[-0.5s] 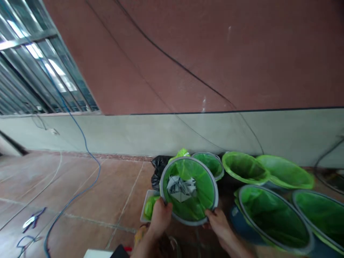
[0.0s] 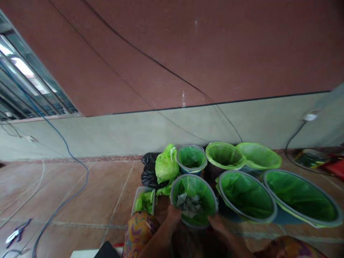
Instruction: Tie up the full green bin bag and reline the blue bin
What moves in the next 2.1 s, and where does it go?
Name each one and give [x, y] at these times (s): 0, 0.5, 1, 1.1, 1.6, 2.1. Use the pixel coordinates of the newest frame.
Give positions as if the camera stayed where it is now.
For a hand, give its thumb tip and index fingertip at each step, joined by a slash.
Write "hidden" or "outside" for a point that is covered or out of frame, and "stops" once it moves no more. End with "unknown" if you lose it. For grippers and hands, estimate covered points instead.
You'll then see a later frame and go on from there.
grey bin rim ring: [193, 201] [189, 200] [191, 198] [191, 198] [197, 194] [208, 161]
left hand: [182, 209]/[183, 206] [174, 208]/[173, 211] [177, 206]/[175, 204] [178, 206]/[176, 203] [185, 206]/[182, 201] [184, 193]/[181, 188]
right hand: [205, 216]/[205, 217] [204, 213]/[204, 218] [208, 212]/[209, 218] [207, 212]/[209, 218] [208, 212]/[209, 211] [218, 174]/[217, 176]

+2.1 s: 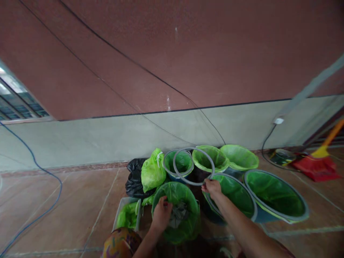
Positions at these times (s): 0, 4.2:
grey bin rim ring: [194, 166] [197, 160]
right hand: [204, 180]/[203, 182] [191, 186]/[194, 193]

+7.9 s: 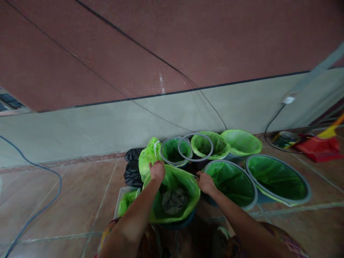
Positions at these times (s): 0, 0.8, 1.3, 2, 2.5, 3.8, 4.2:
green drawstring bag with paper waste: [172, 196] [179, 196] [181, 203] [179, 202] [175, 201] stops
left hand: [163, 167]/[164, 166] [183, 228]/[185, 229] [180, 220]/[178, 211] [152, 198]/[153, 199] [162, 183]/[162, 190] [172, 178]/[173, 178] [174, 184]/[175, 190]

